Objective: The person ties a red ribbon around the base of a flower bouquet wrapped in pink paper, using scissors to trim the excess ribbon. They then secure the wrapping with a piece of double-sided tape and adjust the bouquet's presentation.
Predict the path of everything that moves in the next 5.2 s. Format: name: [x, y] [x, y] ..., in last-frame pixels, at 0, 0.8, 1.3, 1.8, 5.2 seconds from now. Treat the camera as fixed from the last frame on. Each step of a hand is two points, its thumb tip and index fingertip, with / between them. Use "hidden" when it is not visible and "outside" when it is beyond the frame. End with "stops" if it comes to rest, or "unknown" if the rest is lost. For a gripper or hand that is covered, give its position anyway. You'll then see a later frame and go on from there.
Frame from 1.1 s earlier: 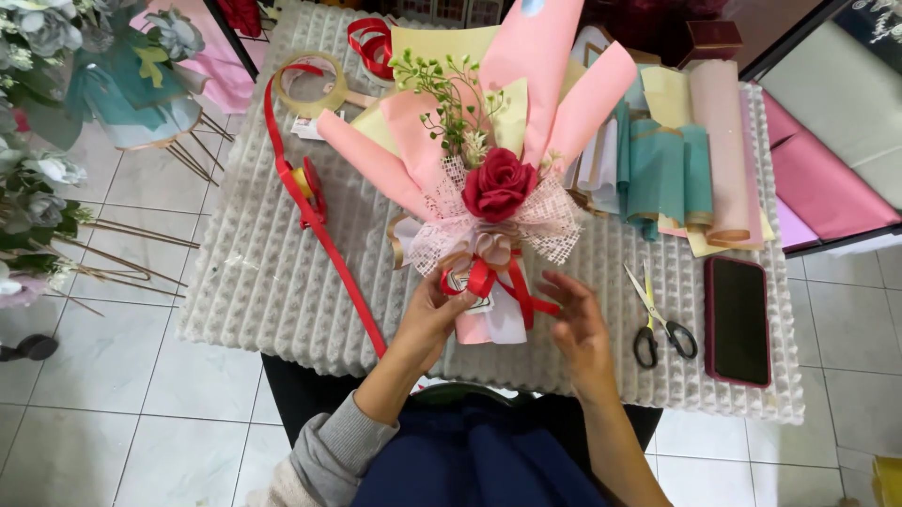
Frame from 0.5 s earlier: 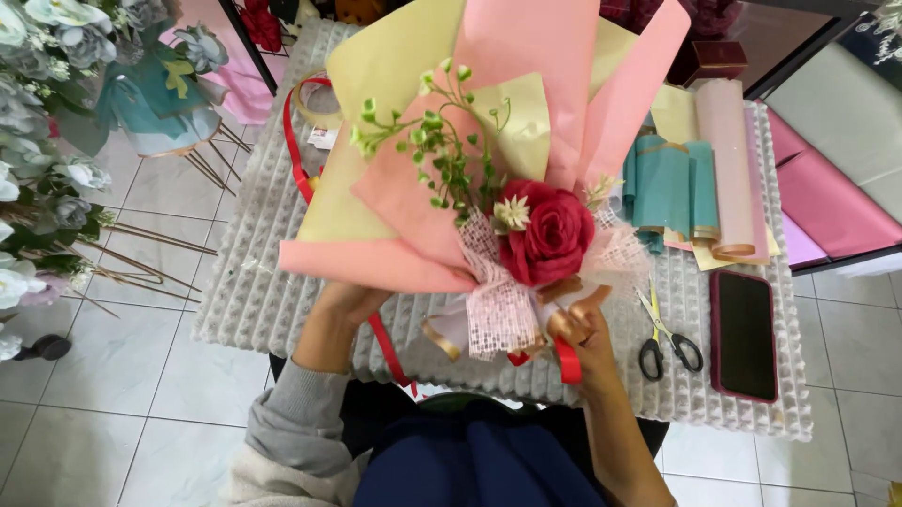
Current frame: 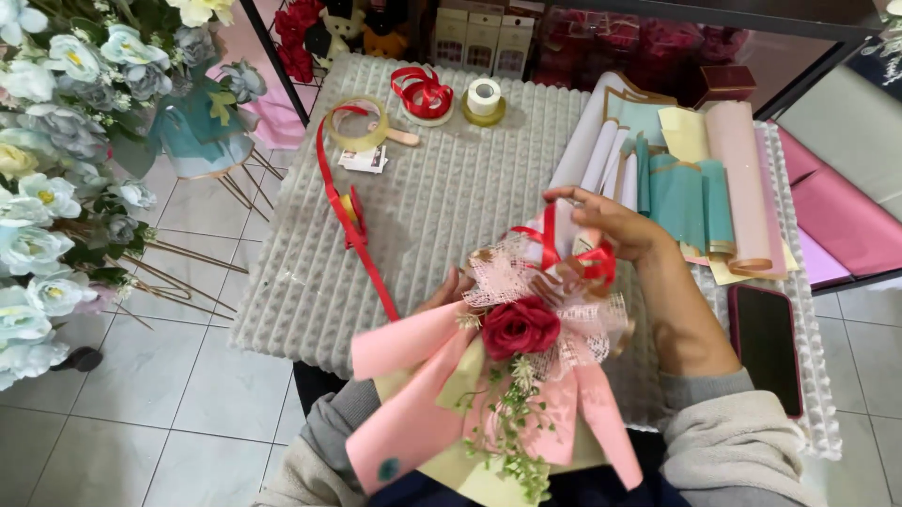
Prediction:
rose bouquet in pink paper: [500, 352] [521, 196] [509, 261] [513, 254] [513, 254]
long red ribbon strip: [350, 232] [350, 232] [350, 232] [350, 232] [647, 304]
small printed cards: [362, 158] [362, 158] [362, 158] [362, 158] [378, 146]
left hand: [432, 258]/[446, 235] [445, 232]/[461, 223] [442, 229]/[458, 229] [326, 230]/[326, 225] [371, 124]/[365, 119]
right hand: [582, 210]/[556, 195] [586, 186]/[572, 174] [576, 216]/[571, 198] [593, 253]/[599, 216] [690, 413]/[681, 419]

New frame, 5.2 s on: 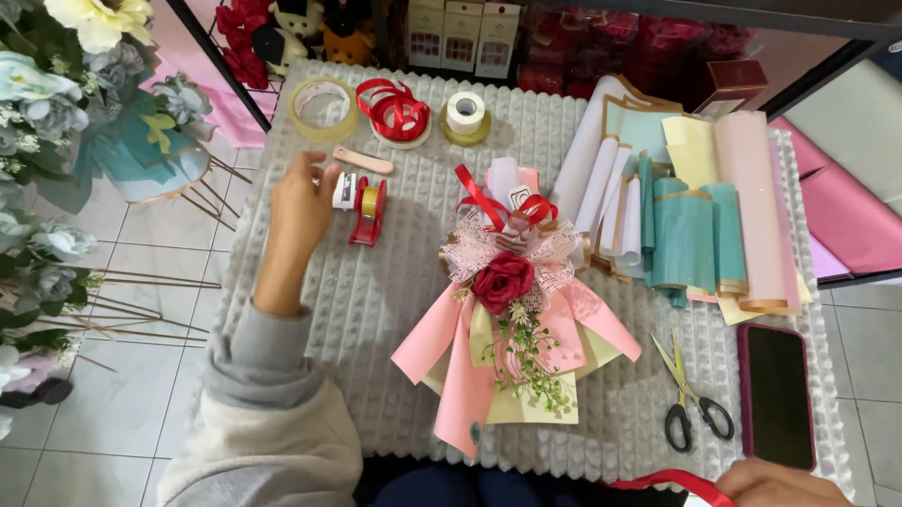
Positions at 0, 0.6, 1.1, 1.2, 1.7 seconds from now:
long red ribbon strip: [679, 480] [750, 470] [313, 365] [275, 289] [283, 232]
small printed cards: [344, 190] [323, 214] stops
left hand: [334, 168]/[326, 160] outside [201, 336]/[281, 333] [188, 155]/[190, 215] [286, 136]/[286, 140]
right hand: outside [879, 411]/[871, 399] outside/[548, 499] [603, 489]/[577, 474] [633, 480]/[607, 466]

